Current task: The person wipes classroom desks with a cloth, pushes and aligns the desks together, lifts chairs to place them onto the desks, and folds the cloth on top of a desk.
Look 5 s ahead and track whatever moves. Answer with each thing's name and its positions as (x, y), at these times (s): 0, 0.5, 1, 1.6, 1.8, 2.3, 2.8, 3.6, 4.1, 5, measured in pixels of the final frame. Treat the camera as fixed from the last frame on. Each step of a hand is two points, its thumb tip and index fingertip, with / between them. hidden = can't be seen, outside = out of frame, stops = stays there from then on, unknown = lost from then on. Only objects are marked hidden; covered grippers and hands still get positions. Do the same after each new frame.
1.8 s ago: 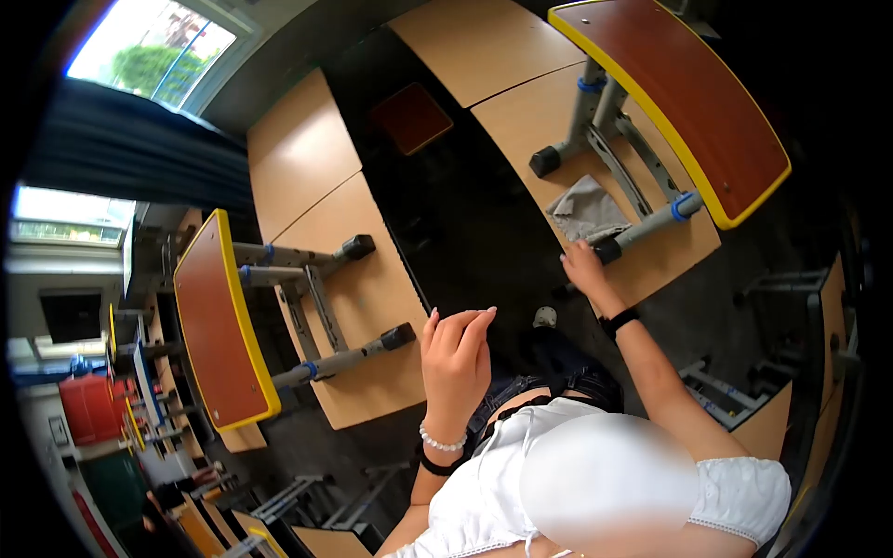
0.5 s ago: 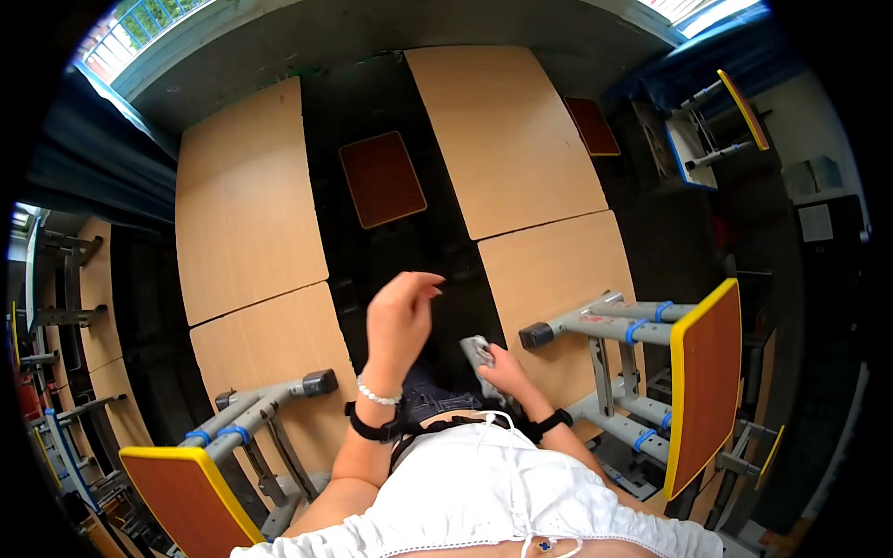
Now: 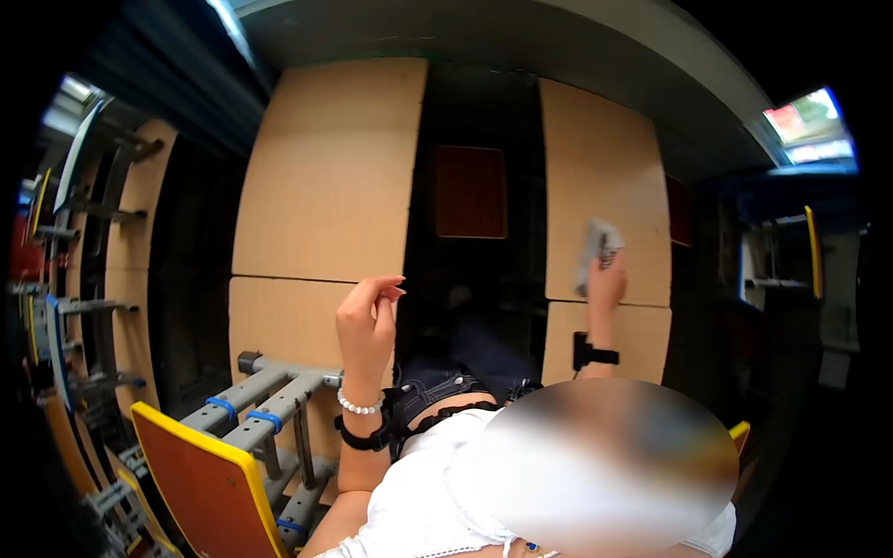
red-brown stool with yellow trim: (470, 193) (470, 193) (470, 193) (469, 188) (469, 194) (481, 200) (479, 213) (516, 105) (518, 94) (505, 95)
left hand: (383, 293)/(398, 283) (669, 121)/(668, 101) (526, 29)/(523, 17) (454, 183)/(441, 190) (441, 188)/(440, 203) (441, 182)/(441, 201) (431, 188)/(432, 217) (422, 35)/(462, 78) (433, 14)/(464, 67) (404, 36)/(434, 93)
right hand: (592, 260)/(608, 251) (518, 197)/(525, 189) (510, 179)/(513, 178) (494, 191)/(509, 196) (500, 176)/(504, 189) (525, 191)/(510, 198) (533, 191)/(513, 200) (638, 76)/(595, 100) (659, 73)/(610, 94) (653, 65)/(602, 86)

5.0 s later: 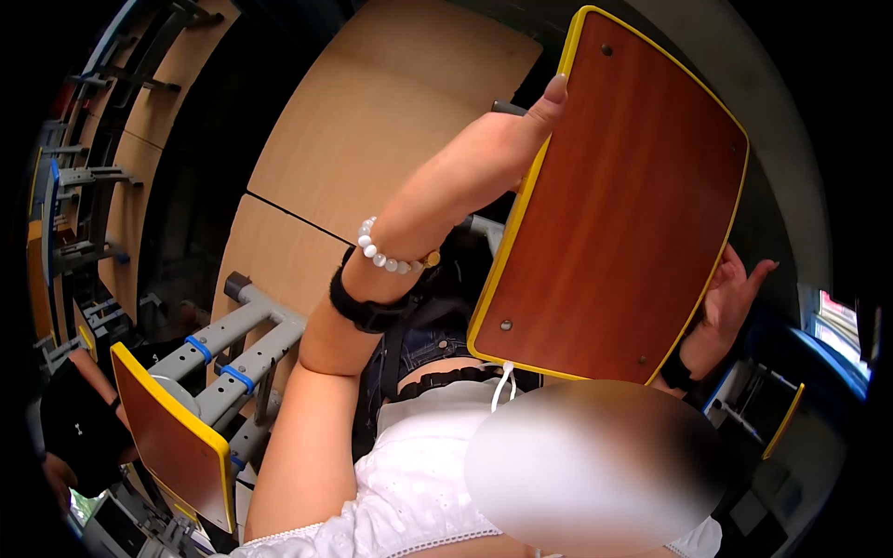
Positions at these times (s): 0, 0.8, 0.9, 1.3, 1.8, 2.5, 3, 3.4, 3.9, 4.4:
red-brown stool with yellow trim: (621, 202) (460, 91) (428, 65) (363, 51) (307, 26) (312, 5) (306, 0) outside outside outside
left hand: (565, 98)/(550, 162) (205, 64)/(304, 68) (193, 56)/(280, 48) (260, 153)/(216, 100) (122, 111)/(152, 93) (137, 70)/(166, 79) (146, 53)/(171, 61) (145, 56)/(170, 63) (184, 148)/(173, 134) (472, 321)/(478, 288)
right hand: (770, 261)/(711, 232) (639, 6)/(587, 15) outside outside outside outside outside outside (548, 225)/(556, 211) (594, 319)/(615, 319)

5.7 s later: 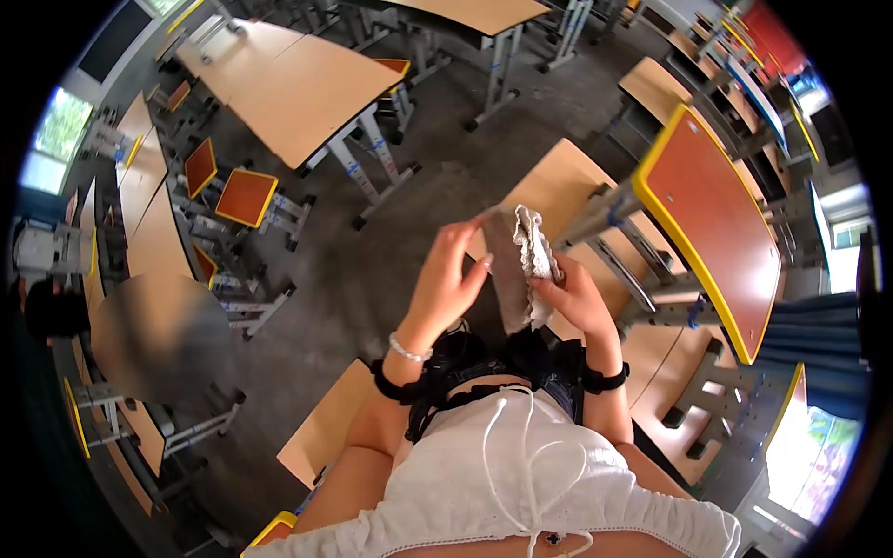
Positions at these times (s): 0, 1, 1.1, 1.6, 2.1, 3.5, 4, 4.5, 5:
grey cloth: (522, 265) (196, 241) (188, 242) (201, 405) (303, 441) (290, 530) outside (446, 539) (444, 535)
light wooden desk: (660, 557) (660, 557) (660, 557) (660, 557) (660, 557) (660, 557) (660, 557) (660, 557) outside
left hand: (484, 259)/(481, 225) (193, 258)/(195, 263) (187, 259)/(188, 266) (221, 399)/(210, 420) (315, 407)/(313, 429) (286, 537)/(292, 536) outside outside outside
right hand: (536, 285)/(535, 271) (216, 225)/(214, 231) (207, 227)/(206, 235) (215, 392)/(213, 401) (287, 428)/(296, 435) (282, 536)/(286, 537) outside outside outside

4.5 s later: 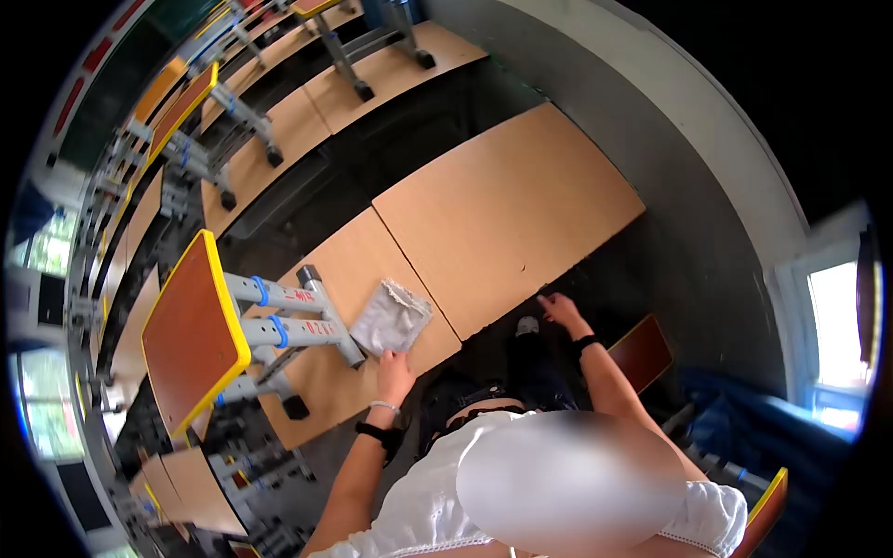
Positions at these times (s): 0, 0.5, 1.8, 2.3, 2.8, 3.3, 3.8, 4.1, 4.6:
left hand: (412, 370)/(409, 360) (467, 327)/(472, 324) (478, 335)/(476, 327) (483, 343)/(482, 337) (439, 369)/(441, 376) (458, 375)/(455, 372) (464, 366)/(470, 367) (471, 344)/(470, 338) (472, 341)/(468, 334)
right hand: (539, 299)/(545, 302) (593, 230)/(582, 243) (593, 234)/(583, 236) (598, 238)/(586, 243) (605, 238)/(592, 251) (617, 256)/(611, 271) (636, 252)/(624, 263) (635, 215)/(625, 224) (611, 224)/(610, 217)

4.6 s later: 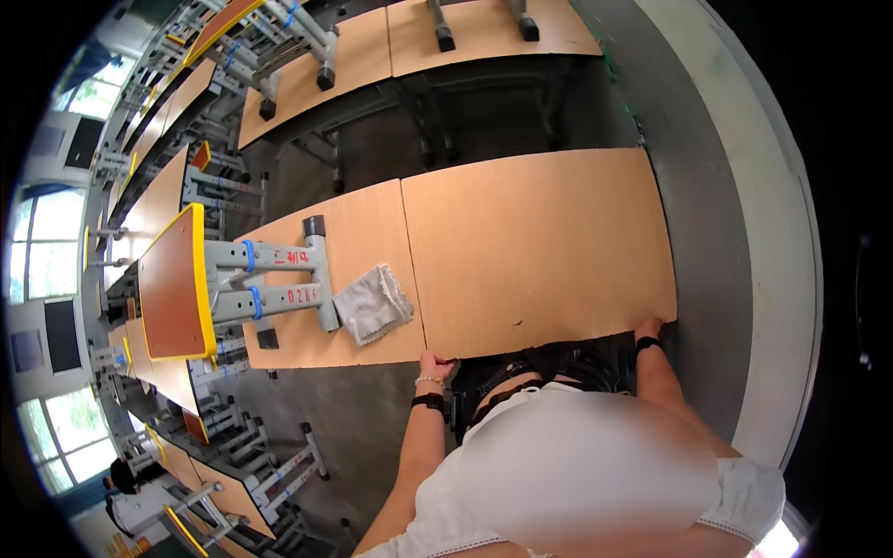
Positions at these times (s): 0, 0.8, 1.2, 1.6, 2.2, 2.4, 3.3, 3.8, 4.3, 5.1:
light wooden desk: (537, 251) (536, 250) (537, 247) (539, 241) (544, 246) (543, 251) (579, 258) stops
red-brown stool with yellow trim: (595, 421) (595, 421) (595, 421) (595, 421) (595, 421) (595, 421) (595, 421) (587, 425) (569, 417) (561, 415)
left hand: (440, 355)/(442, 344) (456, 370)/(449, 372) (456, 364)/(449, 366) (453, 363)/(445, 362) (432, 346)/(441, 345) (430, 350)/(444, 353) (471, 391)/(466, 394) (598, 406)/(591, 401) (568, 403)/(561, 393) (569, 389)/(561, 384)
right hand: (633, 310)/(637, 304) (633, 312)/(646, 320) (641, 308)/(648, 319) (656, 309)/(650, 319) (655, 310)/(649, 311) (637, 324)/(624, 327) (493, 464)/(490, 463) (578, 444)/(575, 450) (563, 447)/(556, 442) (563, 444)/(559, 434)

